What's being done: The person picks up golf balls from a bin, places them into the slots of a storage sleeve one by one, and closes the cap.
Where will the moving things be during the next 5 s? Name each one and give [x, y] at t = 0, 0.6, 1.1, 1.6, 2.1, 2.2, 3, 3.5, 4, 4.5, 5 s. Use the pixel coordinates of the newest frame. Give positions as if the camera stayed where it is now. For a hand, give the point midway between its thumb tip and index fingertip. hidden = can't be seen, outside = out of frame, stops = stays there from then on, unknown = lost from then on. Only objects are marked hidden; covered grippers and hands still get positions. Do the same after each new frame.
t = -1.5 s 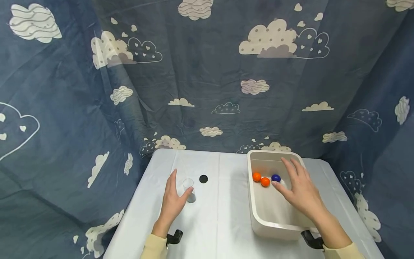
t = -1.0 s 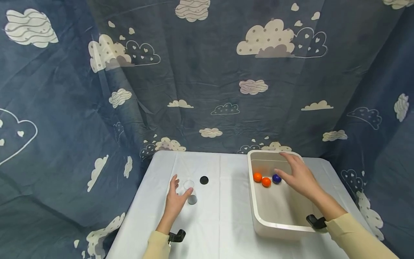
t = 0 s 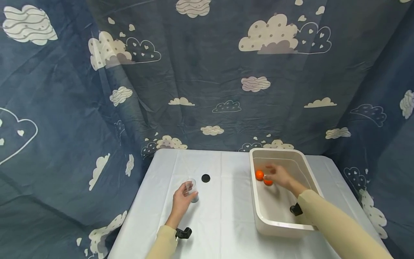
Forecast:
clear plastic sleeve: [192, 191] [193, 190] [191, 191] [192, 192] [193, 193] [193, 193] [197, 190] [199, 191] [202, 192] [205, 191] [209, 190]
orange golf ball: [268, 181] [268, 180] [269, 183] [271, 178] [272, 173] [272, 172] [276, 162] [267, 162] [253, 167] [241, 172] [230, 176]
left hand: [201, 186] [200, 187] [198, 186] [200, 187] [201, 186] [201, 186] [206, 185] [207, 185] [210, 186] [213, 187] [217, 188]
right hand: [270, 171] [272, 180] [273, 183] [274, 179] [275, 173] [275, 171] [278, 161] [270, 161] [256, 166] [244, 172] [233, 176]

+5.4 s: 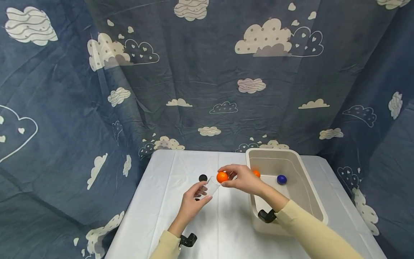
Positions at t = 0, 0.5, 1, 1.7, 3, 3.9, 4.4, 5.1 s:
clear plastic sleeve: [208, 189] [209, 190] [208, 189] [207, 190] [205, 191] [203, 192] stops
orange golf ball: [223, 177] [220, 180] [200, 197] [198, 197] [196, 199] [194, 199] stops
blue golf ball: [281, 180] [281, 180] [281, 180] [281, 180] [281, 180] [281, 180] [275, 180] [266, 180]
left hand: [216, 188] [217, 189] [215, 188] [214, 189] [212, 190] [210, 190] stops
right hand: [226, 178] [224, 181] [226, 182] [237, 170] [274, 165] [275, 171] [275, 176] [270, 181]

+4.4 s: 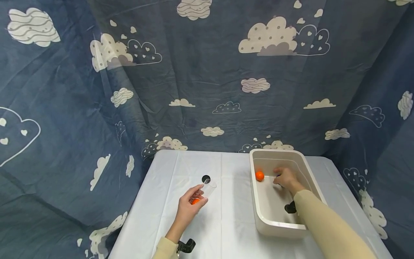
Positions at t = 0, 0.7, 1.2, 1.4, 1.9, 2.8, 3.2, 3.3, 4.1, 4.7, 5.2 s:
clear plastic sleeve: [204, 194] [203, 194] [202, 194] [203, 194] [203, 195] [206, 194] [209, 193] [210, 193] [213, 195] [215, 196] [215, 198]
orange golf ball: [195, 201] [194, 201] [194, 201] [195, 201] [195, 202] [198, 202] [201, 201] [202, 201] [204, 203] [205, 205] [205, 207]
blue golf ball: [279, 182] [271, 182] [269, 178] [269, 176] [268, 176] [268, 172] [259, 172] [257, 174] [233, 187] [231, 190] [228, 195]
left hand: [211, 191] [210, 192] [209, 192] [210, 192] [211, 193] [213, 193] [216, 192] [216, 192] [220, 194] [222, 196] [222, 198]
right hand: [280, 177] [275, 183] [273, 180] [273, 178] [269, 177] [268, 171] [258, 172] [257, 173] [235, 184] [230, 185] [229, 189]

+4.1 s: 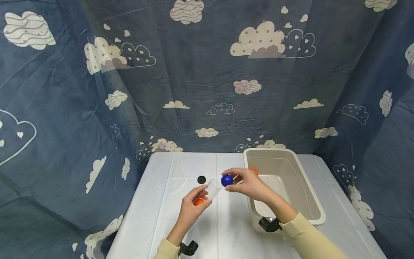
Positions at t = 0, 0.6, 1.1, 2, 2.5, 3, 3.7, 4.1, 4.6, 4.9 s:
blue golf ball: [227, 181] [223, 183] [221, 186] [206, 200] [209, 199] [207, 198] [205, 198] stops
orange golf ball: [254, 173] [254, 173] [254, 173] [254, 173] [254, 173] [254, 173] [254, 173] [253, 174] [253, 181] [253, 181]
right hand: [229, 182] [225, 183] [224, 187] [240, 170] [258, 160] [259, 162] [260, 171] [258, 175] [257, 182] [257, 183]

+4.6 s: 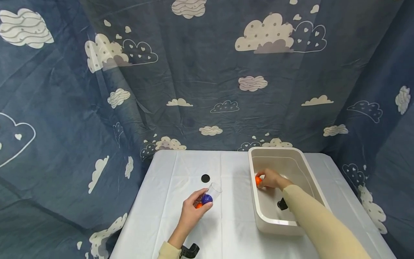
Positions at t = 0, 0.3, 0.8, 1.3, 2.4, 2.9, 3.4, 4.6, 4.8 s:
orange golf ball: [258, 181] [258, 181] [261, 182] [264, 180] [261, 178] [248, 183] [234, 188] [221, 191] [220, 192]
right hand: [262, 182] [263, 183] [266, 182] [268, 181] [264, 179] [251, 182] [238, 188] [227, 190] [227, 190]

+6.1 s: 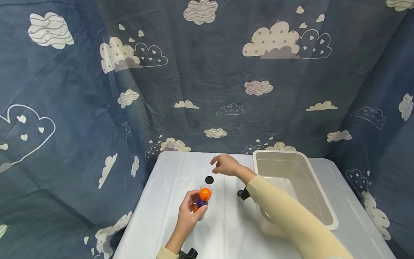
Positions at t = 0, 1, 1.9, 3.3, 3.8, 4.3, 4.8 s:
black round cap: [209, 180] [208, 179] [214, 188] [209, 171] [211, 167] [215, 171] [214, 181]
right hand: [217, 168] [214, 185] [221, 189] [212, 168] [214, 166] [218, 170] [220, 183]

